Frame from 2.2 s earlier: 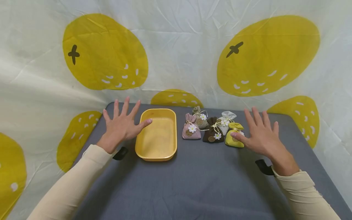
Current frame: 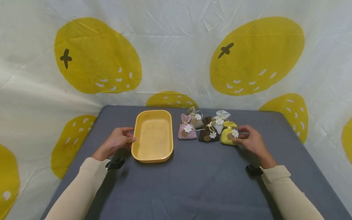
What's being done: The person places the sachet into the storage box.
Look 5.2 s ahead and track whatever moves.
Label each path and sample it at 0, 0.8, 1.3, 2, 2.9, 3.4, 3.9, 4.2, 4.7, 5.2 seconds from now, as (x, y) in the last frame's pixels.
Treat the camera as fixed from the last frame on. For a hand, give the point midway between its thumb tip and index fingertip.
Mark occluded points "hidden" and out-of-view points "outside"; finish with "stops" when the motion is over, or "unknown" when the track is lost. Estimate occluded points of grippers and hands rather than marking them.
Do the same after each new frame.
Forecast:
yellow sachet: (229, 135) (229, 136) (227, 135) (215, 125) (192, 117) (180, 113) (169, 107) (166, 106) (162, 107) (160, 109)
right hand: (239, 135) (239, 136) (238, 134) (225, 125) (202, 116) (190, 112) (178, 107) (175, 105) (171, 107) (168, 111)

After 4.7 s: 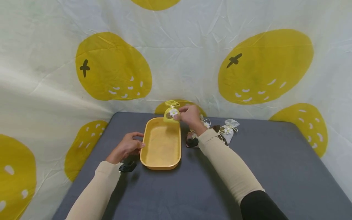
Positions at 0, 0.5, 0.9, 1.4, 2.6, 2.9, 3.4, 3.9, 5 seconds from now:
yellow sachet: (171, 114) (169, 115) (170, 118) (169, 120) (173, 128) stops
dark brown sachet: (218, 133) (218, 133) (218, 133) (218, 133) (218, 133) (218, 133) (218, 133) (217, 138) (217, 141)
right hand: (179, 114) (177, 117) (177, 119) (176, 120) (185, 121) (191, 118) (224, 129) (222, 139) (223, 142)

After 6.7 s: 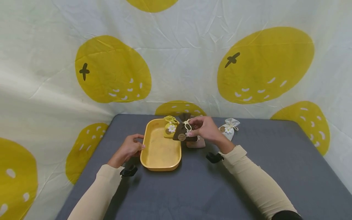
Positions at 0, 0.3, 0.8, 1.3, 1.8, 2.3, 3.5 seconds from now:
dark brown sachet: (184, 130) (176, 130) (168, 127) (161, 123) (159, 120) (156, 121) (155, 124)
right hand: (191, 130) (182, 130) (175, 127) (168, 124) (165, 120) (162, 121) (160, 125)

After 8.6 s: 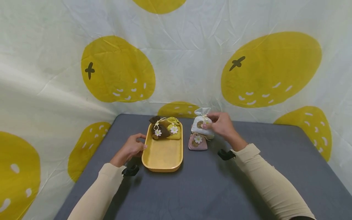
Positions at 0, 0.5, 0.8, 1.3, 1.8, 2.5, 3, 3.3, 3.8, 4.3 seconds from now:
pale gray-white sachet: (201, 124) (192, 124) (186, 125) (175, 130) (166, 132) (160, 134) (157, 136) (156, 137) (155, 138) (153, 139)
right hand: (207, 122) (197, 123) (191, 124) (180, 127) (171, 130) (165, 133) (163, 136) (162, 136) (160, 137) (159, 138)

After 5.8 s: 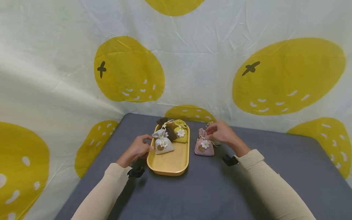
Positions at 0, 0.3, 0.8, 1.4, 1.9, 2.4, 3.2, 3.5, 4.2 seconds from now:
pink sachet: (204, 144) (204, 144) (204, 145) (207, 139) (204, 134) (198, 132) (185, 133) (182, 134) (181, 134)
right hand: (209, 136) (212, 148) (212, 147) (216, 140) (213, 136) (207, 134) (194, 135) (191, 136) (188, 138)

